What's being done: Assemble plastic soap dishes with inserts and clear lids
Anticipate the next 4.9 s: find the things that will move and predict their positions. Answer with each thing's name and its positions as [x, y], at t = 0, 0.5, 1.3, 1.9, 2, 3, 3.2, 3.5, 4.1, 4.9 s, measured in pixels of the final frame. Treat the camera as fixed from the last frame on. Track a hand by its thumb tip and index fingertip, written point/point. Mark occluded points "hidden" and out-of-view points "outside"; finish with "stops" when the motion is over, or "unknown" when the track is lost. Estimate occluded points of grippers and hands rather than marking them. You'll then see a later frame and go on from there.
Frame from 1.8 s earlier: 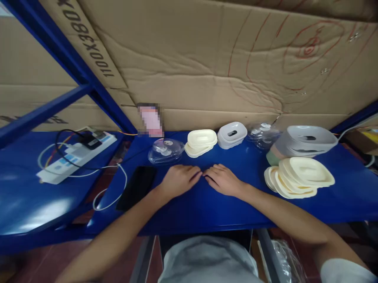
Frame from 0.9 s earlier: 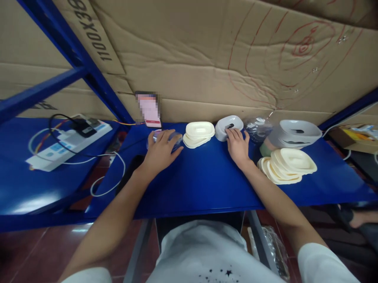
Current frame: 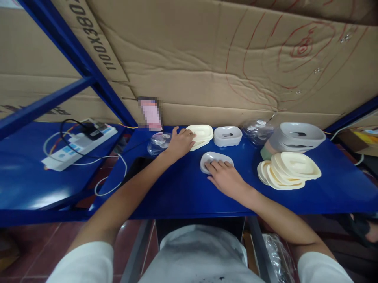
gray slotted soap dish insert: [216, 163] [231, 150] [196, 170] [208, 162] [201, 163] stops
cream soap dish base: [200, 134] [197, 156] hidden hidden hidden hidden hidden hidden hidden hidden
clear lid with sticker: [161, 142] [161, 142] [161, 142] [167, 144] [169, 142] [200, 161] stops
left hand: [193, 143]/[197, 138] [191, 168]/[193, 166] [193, 189]/[192, 171] [171, 148]/[172, 136] [174, 148]/[174, 135] [197, 173]/[197, 152] [196, 174]/[197, 154] [195, 176]/[196, 155] [196, 176]/[198, 154] [195, 177]/[197, 149]
right hand: [209, 176]/[205, 164] [222, 157]/[221, 150] [200, 185]/[187, 181] [205, 173]/[200, 167] [204, 175]/[196, 164] [212, 171]/[207, 159] [211, 173]/[205, 160] [207, 175]/[201, 160] [207, 174]/[202, 152] [208, 172]/[204, 154]

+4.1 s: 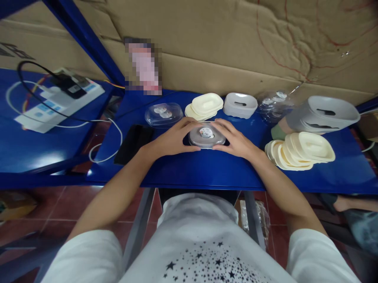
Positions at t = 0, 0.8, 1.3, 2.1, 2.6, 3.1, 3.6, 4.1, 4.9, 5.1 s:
gray slotted soap dish insert: [207, 138] [206, 139] [209, 137] [226, 131] [215, 140] [237, 128] [247, 126] [259, 125] stops
gray slotted soap dish insert: [240, 105] [240, 105] [240, 105] [240, 105] [240, 105] [240, 105] [240, 105] [240, 102] [229, 104] [226, 106]
cream soap dish base: [207, 104] [207, 104] [207, 104] [207, 104] [207, 104] [207, 104] [207, 104] [207, 104] [202, 133] [204, 131]
clear lid with sticker: [207, 134] [206, 134] [209, 133] [228, 127] [216, 136] [238, 124] [247, 123] [259, 121] stops
left hand: [200, 150]/[204, 126] [199, 151]/[203, 121] [196, 142]/[195, 113] [193, 135]/[197, 123] [197, 139]/[201, 124] [176, 124]/[174, 106] [178, 124]/[178, 107] [185, 125]/[187, 112] [193, 145]/[195, 143] [196, 144]/[197, 140]
right hand: [213, 149]/[209, 124] [214, 147]/[210, 127] [217, 147]/[211, 129] [233, 142]/[232, 125] [219, 152]/[215, 131] [234, 141]/[238, 117] [231, 119]/[234, 103] [235, 117]/[236, 97] [227, 114]/[221, 109] [223, 116]/[219, 111]

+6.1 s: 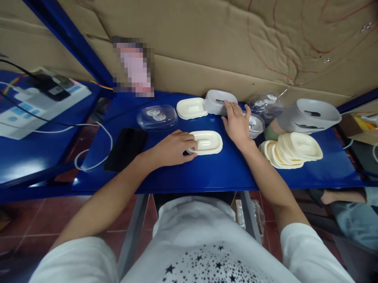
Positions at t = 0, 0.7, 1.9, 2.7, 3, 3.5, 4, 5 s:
gray slotted soap dish insert: [221, 101] [221, 102] [203, 142] [203, 142] [203, 143] [207, 142] [210, 143] [212, 144]
clear lid with sticker: [157, 117] [157, 117] [157, 117] [161, 118] [162, 113] [207, 138] [209, 140] [212, 141]
left hand: [196, 153]/[194, 153] [208, 126]/[210, 110] [195, 158]/[203, 133] [171, 130]/[161, 101] [174, 126]/[163, 100] [208, 154]/[207, 129] [210, 156]/[213, 129] [209, 157]/[216, 133]
right hand: [226, 115]/[224, 101] [224, 111]/[222, 105] [205, 155]/[201, 151] [212, 136]/[210, 132] [213, 135]/[210, 128] [218, 131]/[212, 123] [223, 131]/[215, 129] [219, 132]/[211, 127]

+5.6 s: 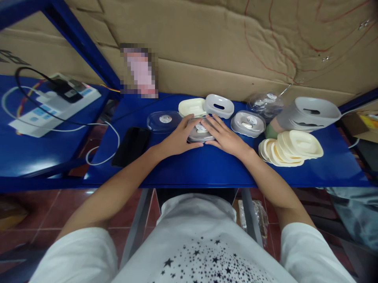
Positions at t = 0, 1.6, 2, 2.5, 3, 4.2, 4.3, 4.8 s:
gray slotted soap dish insert: [219, 106] [222, 98] [220, 103] [209, 157] [203, 158] [211, 158] [213, 158] [217, 157]
cream soap dish base: [193, 107] [198, 106] [200, 159] [206, 159] [203, 159] hidden hidden hidden
clear lid with sticker: [164, 121] [164, 121] [164, 121] [164, 121] [164, 121] [211, 155] [213, 155] [218, 154]
left hand: [203, 145]/[203, 120] [196, 117]/[196, 100] [191, 172]/[195, 143] [200, 176]/[193, 139] [174, 147]/[178, 125] [210, 170]/[213, 154] [212, 170]/[216, 154] [212, 170]/[221, 153]
right hand: [207, 143]/[200, 121] [230, 112]/[227, 108] [235, 122]/[231, 117] [225, 172]/[216, 163] [216, 174]/[206, 168] [221, 174]/[222, 154] [223, 172]/[223, 154] [226, 172]/[228, 155]

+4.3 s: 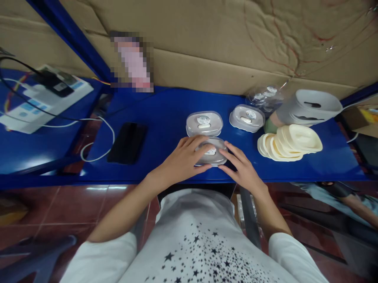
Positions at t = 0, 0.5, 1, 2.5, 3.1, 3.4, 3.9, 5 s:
gray slotted soap dish insert: [247, 119] [247, 119] [247, 119] [236, 112] [215, 98] stops
gray slotted soap dish insert: [204, 125] [204, 125] [204, 125] [194, 107] [185, 94] [181, 92] stops
gray slotted soap dish insert: [211, 153] [215, 152] [216, 151] [210, 149] [210, 149] [211, 145] [207, 118] [181, 112]
clear lid with sticker: [248, 116] [248, 116] [248, 116] [237, 109] [216, 94] stops
clear lid with sticker: [204, 122] [204, 122] [204, 122] [194, 102] [184, 90] [181, 89] stops
clear lid with sticker: [210, 150] [215, 149] [216, 148] [211, 146] [211, 146] [211, 142] [208, 115] [181, 109]
left hand: [210, 165]/[214, 149] [210, 165]/[219, 148] [214, 164]/[220, 147] [194, 115]/[193, 104] [177, 100]/[181, 90] [179, 103]/[182, 94] [179, 106]/[180, 92] [180, 101]/[182, 90]
right hand: [221, 167]/[220, 148] [224, 167]/[226, 150] [225, 166]/[228, 147] [234, 121]/[232, 108] [213, 125]/[206, 110] [214, 157]/[206, 134] [209, 130]/[205, 111] [279, 152]/[289, 132]

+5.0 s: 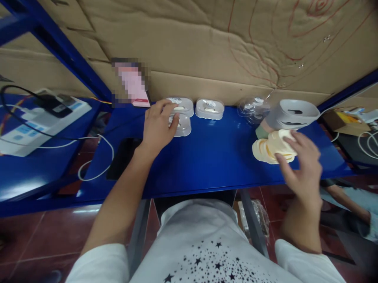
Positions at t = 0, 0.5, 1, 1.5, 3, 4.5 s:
gray slotted soap dish insert: [179, 126] [179, 127] [168, 125] [172, 126] stops
gray slotted soap dish insert: [298, 111] [298, 111] [298, 111] [298, 111] [263, 110] [207, 139]
cream soap dish base: [289, 141] [292, 141] [278, 139] [212, 148] [209, 143] [206, 140]
clear lid with sticker: [178, 123] [178, 124] [168, 122] [172, 122] stops
left hand: [177, 116]/[179, 106] [182, 120]/[182, 116] [196, 131]/[199, 126] [200, 134]/[207, 131] [202, 156]/[208, 136] [199, 152]/[205, 137]
right hand: [272, 156]/[277, 137] [290, 153]/[288, 147] [269, 150]/[270, 146] [207, 162]/[202, 159] [265, 127]/[260, 118] [246, 103]/[248, 96]

